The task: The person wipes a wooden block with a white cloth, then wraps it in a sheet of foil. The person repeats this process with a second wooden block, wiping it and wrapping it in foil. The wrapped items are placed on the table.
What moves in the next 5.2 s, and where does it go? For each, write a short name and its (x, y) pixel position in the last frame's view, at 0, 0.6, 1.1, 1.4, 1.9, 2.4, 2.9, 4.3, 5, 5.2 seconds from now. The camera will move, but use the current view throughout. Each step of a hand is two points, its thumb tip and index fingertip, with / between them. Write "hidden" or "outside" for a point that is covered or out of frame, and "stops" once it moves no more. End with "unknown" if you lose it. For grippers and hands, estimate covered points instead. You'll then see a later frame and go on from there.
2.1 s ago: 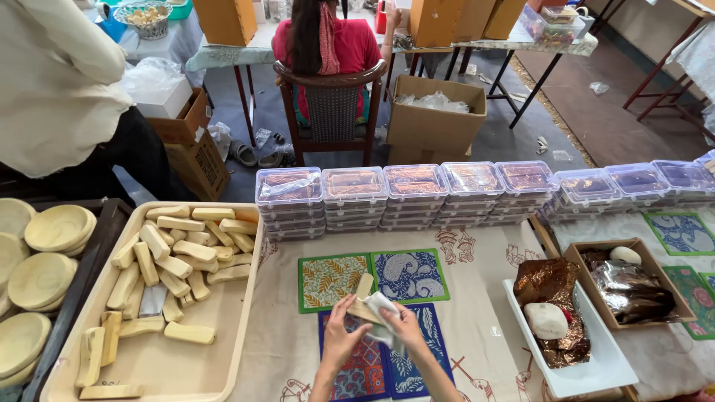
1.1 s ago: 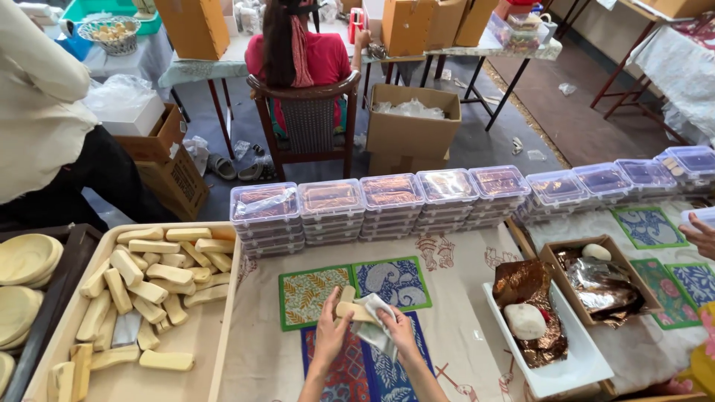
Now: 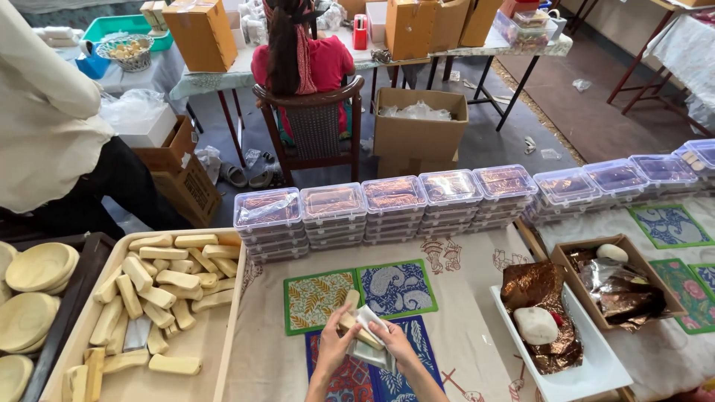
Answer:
pale wooden block: (360, 331) (390, 337) (368, 320) (393, 340) (388, 335) (369, 328) (393, 330) (394, 333) (371, 331) (377, 334)
white cloth: (372, 338) (386, 311) (382, 324) (387, 307) (384, 304) (377, 337) (399, 310) (398, 303) (379, 336) (386, 334)
left hand: (362, 326)/(351, 303) (386, 360)/(376, 322) (367, 329)/(350, 301) (386, 342)/(378, 313) (391, 358)/(377, 316) (365, 330)/(349, 304) (382, 345)/(387, 341) (389, 346)/(383, 334) (377, 346)/(344, 306) (368, 338)/(359, 322)
right hand: (370, 322)/(365, 322) (397, 308)/(392, 309) (383, 312)/(377, 315) (397, 305)/(394, 304) (396, 301)/(392, 301) (380, 323)/(372, 327) (405, 307)/(401, 306) (409, 303)/(403, 304) (385, 323)/(374, 328) (401, 316)/(388, 326)

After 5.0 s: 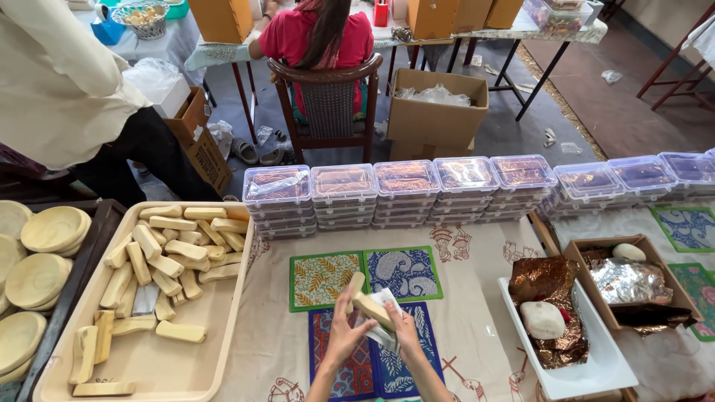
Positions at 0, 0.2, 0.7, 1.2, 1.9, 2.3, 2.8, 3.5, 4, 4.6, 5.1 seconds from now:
pale wooden block: (374, 310) (380, 314) (390, 309) (376, 300) hidden hidden (399, 306) stops
pale wooden block: (353, 288) (353, 288) (353, 288) (349, 289) (347, 296) (380, 316) (367, 292) (396, 320) (364, 305) (377, 306) (383, 295)
white cloth: (382, 316) (389, 315) (386, 293) (385, 306) (398, 297) (373, 297) (368, 311) (392, 288) (372, 319) (389, 300) (373, 308)
left hand: (379, 325)/(350, 283) (371, 317)/(363, 301) (389, 337)/(373, 307) (356, 324)/(355, 299) (339, 312)/(340, 303) (379, 333)/(374, 318) (382, 330)/(338, 289) (392, 341)/(389, 318) (386, 335)/(343, 289) (368, 320)/(360, 312) (386, 327)/(354, 299)
right hand: (389, 303)/(378, 308) (406, 298)/(392, 307) (399, 296)/(397, 290) (387, 307)/(389, 301) (417, 289)/(405, 290) (396, 296)/(391, 285) (377, 305)/(372, 298) (407, 286)/(401, 282) (378, 310)/(371, 303) (403, 300)/(396, 295) (390, 303)/(385, 295)

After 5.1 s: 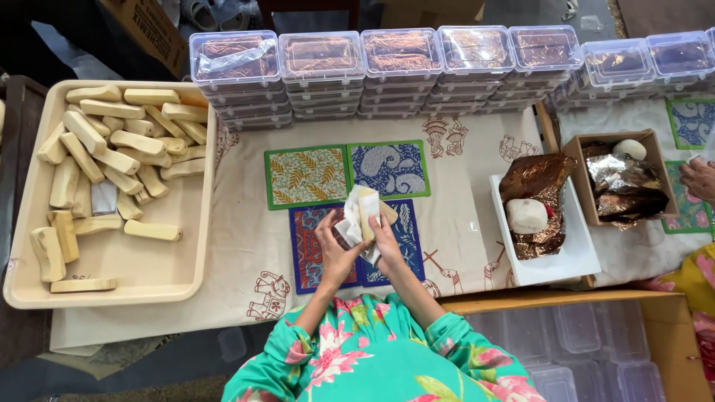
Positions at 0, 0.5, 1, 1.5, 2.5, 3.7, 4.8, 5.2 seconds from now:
pale wooden block: (368, 216) (356, 222) (377, 226) (363, 219) (353, 211) (325, 231) (322, 222) (380, 244)
white cloth: (356, 221) (375, 222) (369, 210) (377, 218) (349, 229) (337, 231) (335, 231) (375, 216)
left hand: (370, 241)/(335, 213) (353, 225)/(344, 210) (377, 243)/(352, 221) (345, 222)/(342, 201) (363, 247)/(317, 209) (354, 245)/(303, 219) (351, 241)/(298, 208) (376, 262)/(372, 249)
right hand: (375, 216)/(370, 206) (384, 210)/(373, 209) (386, 210)/(379, 204) (387, 211)/(380, 206) (361, 227)/(365, 213) (351, 233)/(343, 229) (347, 232)/(342, 223) (390, 211)/(382, 212)

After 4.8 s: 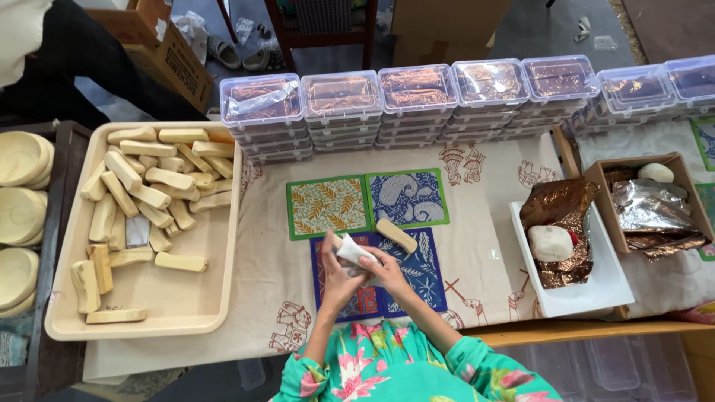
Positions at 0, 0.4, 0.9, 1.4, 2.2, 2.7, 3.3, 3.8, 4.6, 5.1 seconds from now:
pale wooden block: (397, 236) (397, 236) (397, 236) (397, 236) (397, 236) (382, 237) (389, 225) (382, 247) (387, 249) (401, 240)
pale wooden block: (340, 246) (398, 267) (373, 284) (371, 249) (371, 246) (371, 246) (373, 246) (362, 252) (380, 264) (358, 253)
white cloth: (353, 255) (392, 239) (370, 256) (409, 255) (251, 257) (269, 256) stops
left hand: (369, 265)/(317, 233) (394, 285)/(390, 272) (361, 260)/(347, 250) (359, 264)/(356, 255) (248, 264)/(241, 264) (288, 283)/(284, 286) (368, 268)/(364, 245) (356, 257)/(354, 244) (374, 277)/(375, 256) (352, 254)/(362, 251)
right hand: (365, 255)/(360, 246) (407, 233)/(399, 235) (384, 249)/(377, 250) (428, 247)/(418, 245) (376, 269)/(371, 257) (405, 251)/(405, 245) (390, 250)/(390, 224) (393, 255)/(399, 236) (391, 249)/(386, 248) (400, 247)/(419, 222)

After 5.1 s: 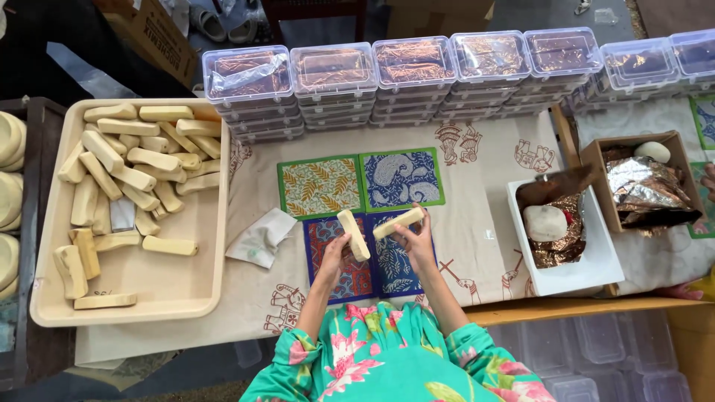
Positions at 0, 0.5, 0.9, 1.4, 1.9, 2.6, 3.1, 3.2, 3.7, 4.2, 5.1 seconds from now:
pale wooden block: (399, 222) (372, 236) (373, 235) (382, 225) (370, 230) (371, 231) (374, 227) (374, 228) (375, 228) (368, 224) (368, 224)
pale wooden block: (353, 234) (360, 238) (363, 239) (372, 226) (368, 226) (369, 226) (372, 223) (373, 224) (374, 223) (368, 220) (368, 220)
copper and silver foil sheet: (555, 194) (555, 194) (555, 194) (555, 194) (555, 194) (555, 194) (555, 194) (555, 194) (555, 194) (555, 194) (560, 172)
left hand: (347, 235)/(357, 232) (358, 239)/(361, 231) (367, 242)/(363, 231) (378, 237)/(354, 206) (360, 242)/(351, 215) (357, 240)/(353, 219) (358, 236)/(355, 214) (358, 235)/(356, 212) (359, 238)/(356, 211) (331, 253)/(319, 232) (327, 257)/(323, 244)
right hand: (396, 229)/(416, 203) (372, 245)/(377, 230) (372, 244)/(375, 223) (381, 245)/(394, 217) (384, 243)/(379, 213) (387, 234)/(376, 211) (390, 233)/(381, 211) (391, 232)/(383, 209) (390, 239)/(386, 204) (421, 212)/(440, 188) (533, 171)/(545, 164)

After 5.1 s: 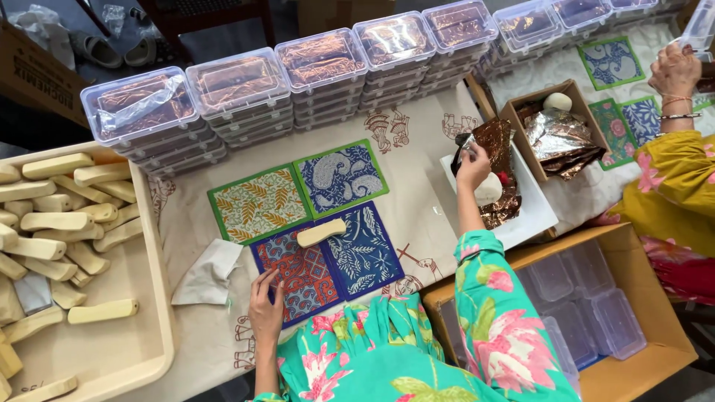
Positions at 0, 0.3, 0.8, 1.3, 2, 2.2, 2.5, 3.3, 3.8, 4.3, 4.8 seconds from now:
copper and silver foil sheet: (486, 147) (480, 149) (476, 151) (482, 150) (481, 146) (476, 131) (340, 193) (312, 241) (302, 250) (302, 262) (286, 260)
left hand: (282, 282)/(275, 269) (284, 281)/(278, 268) (285, 280)/(282, 268) (286, 277)/(282, 265) (288, 273)/(285, 259) (290, 263)/(287, 250) (358, 252)/(315, 213) (302, 251)/(292, 238) (294, 252)/(286, 243) (296, 252)/(295, 244) (322, 260)/(307, 232)
right hand: (464, 150)/(472, 140) (464, 148)/(477, 152) (507, 141)/(495, 144) (520, 137)/(514, 154) (533, 125)/(525, 142) (514, 101)/(508, 121) (346, 208)/(353, 214) (477, 209)/(512, 194) (480, 183)/(494, 167) (348, 219)/(353, 197) (338, 231)/(333, 225)

